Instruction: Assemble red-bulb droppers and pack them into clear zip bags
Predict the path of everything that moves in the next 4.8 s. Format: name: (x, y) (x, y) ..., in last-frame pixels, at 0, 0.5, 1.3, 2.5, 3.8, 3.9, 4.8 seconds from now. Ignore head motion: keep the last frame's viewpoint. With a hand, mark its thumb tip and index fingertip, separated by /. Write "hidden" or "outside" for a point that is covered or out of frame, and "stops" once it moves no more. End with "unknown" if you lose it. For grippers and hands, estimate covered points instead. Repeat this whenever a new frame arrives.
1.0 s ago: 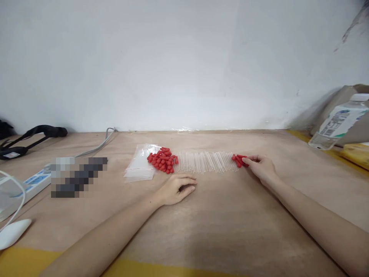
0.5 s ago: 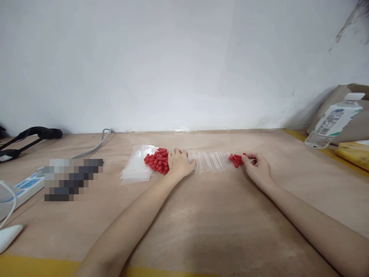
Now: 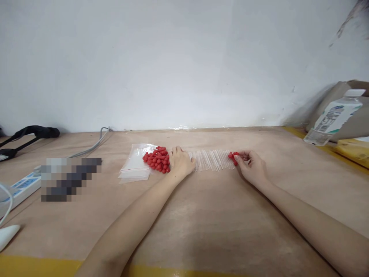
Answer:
red rubber bulb: (236, 154) (234, 156) (216, 164) (214, 170) (214, 169) (214, 170) (246, 134)
clear dropper tube: (184, 160) (187, 158) (197, 163) (203, 169) (203, 169) (204, 170) (231, 147)
left hand: (192, 157)/(186, 159) (191, 157)/(187, 160) (194, 165)/(198, 164) (194, 169)/(203, 170) (200, 172)/(203, 169) (200, 172)/(203, 170) (198, 168)/(198, 161)
right hand: (236, 156)/(237, 154) (234, 158)/(232, 156) (215, 166)/(210, 164) (213, 171)/(209, 171) (211, 171)/(209, 172) (210, 171)/(208, 172) (240, 136)/(243, 130)

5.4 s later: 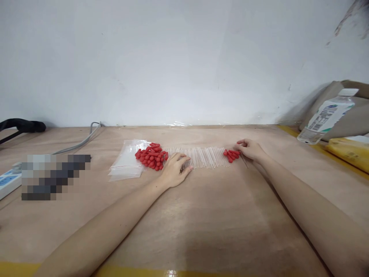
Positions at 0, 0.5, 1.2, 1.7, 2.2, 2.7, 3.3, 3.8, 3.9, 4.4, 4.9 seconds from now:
clear dropper tube: (245, 158) (253, 161) stops
red rubber bulb: hidden (236, 152) (233, 147) (212, 150) (208, 166) (208, 165) (208, 170) (209, 168) (209, 169) (210, 166) (207, 170)
clear dropper tube: hidden hidden (188, 157) (188, 151) (196, 165) (196, 166) (196, 169) (197, 167) (197, 169) (196, 166) (196, 171)
left hand: (191, 167)/(192, 160) (189, 163)/(188, 158) (192, 152)/(184, 154) (188, 151)/(186, 153) (191, 168)/(196, 166) (190, 169)/(197, 167) (191, 170)/(200, 171) (186, 169)/(200, 168) (186, 170)/(200, 169) (192, 171)/(196, 167) (192, 171)/(197, 171)
right hand: (235, 146)/(236, 144) (233, 147)/(237, 149) (231, 146)/(232, 150) (213, 151)/(212, 150) (209, 168)/(203, 166) (209, 168)/(204, 168) (208, 171)/(205, 173) (206, 169)/(204, 171) (206, 170)/(204, 173) (208, 168)/(204, 168) (204, 172)/(202, 174)

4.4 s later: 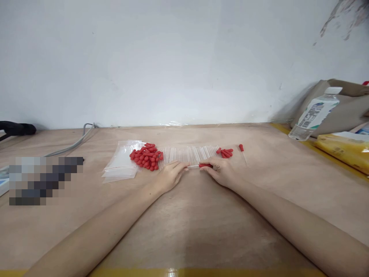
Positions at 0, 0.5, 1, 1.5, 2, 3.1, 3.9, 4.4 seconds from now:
red rubber bulb: (205, 165) (201, 168) (201, 168) (202, 167) (202, 166) (238, 146) (232, 148) hidden
clear dropper tube: (191, 165) (190, 170) (189, 169) (189, 168) (189, 167) hidden (237, 159) hidden
left hand: (187, 170)/(191, 166) (187, 171)/(192, 170) (186, 170)/(192, 170) (187, 170)/(192, 169) (189, 171)/(193, 168) (190, 172)/(193, 168) (190, 173)/(192, 171) (186, 165)/(185, 161)
right hand: (202, 167)/(198, 167) (199, 171)/(197, 172) (196, 172)/(195, 172) (200, 169)/(197, 169) (198, 168)/(195, 167) (232, 146)/(237, 143) (235, 146)/(233, 145) (218, 149)/(223, 146)

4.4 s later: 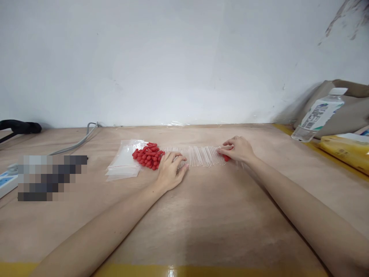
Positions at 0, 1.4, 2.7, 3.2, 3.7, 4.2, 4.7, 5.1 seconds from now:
red rubber bulb: (221, 151) (209, 164) (205, 170) (205, 169) (206, 169) (205, 171) (224, 138) (236, 142)
clear dropper tube: hidden (191, 150) (195, 171) (194, 169) (194, 169) (194, 172) (219, 157) (240, 154)
left hand: (187, 165)/(187, 161) (190, 151)/(186, 151) (186, 171)/(197, 170) (186, 170)/(197, 168) (189, 171)/(192, 170) (191, 173)/(193, 172) (186, 167)/(189, 158) (189, 168)/(192, 166)
right hand: (220, 149)/(224, 147) (207, 167)/(204, 164) (205, 171)/(199, 171) (204, 171)/(200, 170) (206, 170)/(201, 170) (203, 173)/(199, 172) (220, 143)/(221, 140) (234, 139)/(237, 141)

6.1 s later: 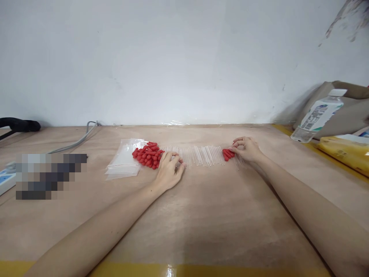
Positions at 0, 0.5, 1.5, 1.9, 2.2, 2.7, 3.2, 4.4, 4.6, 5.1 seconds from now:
red rubber bulb: (232, 150) (189, 165) (189, 164) (186, 163) (186, 163) (186, 163) (191, 170) (190, 173) (190, 172) (234, 138)
clear dropper tube: hidden hidden (205, 155) (203, 148) (201, 164) (199, 166) (201, 170) (201, 174) (201, 172) (240, 151)
left hand: (183, 164)/(183, 163) (190, 168)/(191, 160) (187, 165)/(190, 164) (186, 165)/(188, 163) (187, 165)/(188, 163) (189, 166)/(190, 163) (191, 171)/(194, 171) (193, 176)/(195, 174) (193, 175)/(195, 173) (190, 172)/(194, 165)
right hand: (230, 148)/(232, 149) (194, 162)/(196, 163) (203, 153)/(206, 157) (206, 151)/(204, 153) (209, 167)/(202, 166) (204, 171)/(199, 169) (206, 170)/(200, 171) (202, 172)/(203, 177) (202, 172)/(203, 178) (236, 146)/(240, 152)

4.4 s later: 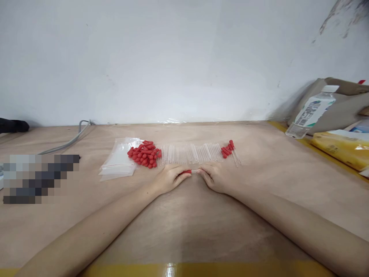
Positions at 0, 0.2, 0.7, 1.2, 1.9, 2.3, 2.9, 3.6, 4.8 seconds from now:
red rubber bulb: (187, 172) (186, 170) (230, 135) (230, 144) stops
clear dropper tube: (198, 172) (197, 170) (236, 148) (236, 155) hidden hidden (237, 157) stops
red rubber bulb: hidden hidden hidden (226, 151) (227, 150) (221, 146) (208, 162) (203, 164) (201, 171)
clear dropper tube: hidden hidden hidden hidden hidden hidden (178, 153) (190, 165) (191, 171)
left hand: (190, 174)/(191, 172) (190, 173)/(192, 172) (187, 170)/(190, 163) (186, 170)/(190, 166) (186, 168)/(187, 164) (177, 151)/(172, 151) (179, 150)/(174, 150) (184, 167)/(188, 166) (185, 172)/(194, 171)
right hand: (199, 170)/(199, 175) (198, 170)/(200, 176) (232, 143)/(236, 149) (232, 149)/(239, 154) (228, 148)/(227, 151) (223, 147)/(220, 148) (211, 162)/(207, 159) (206, 165)/(201, 167) (202, 172)/(197, 172)

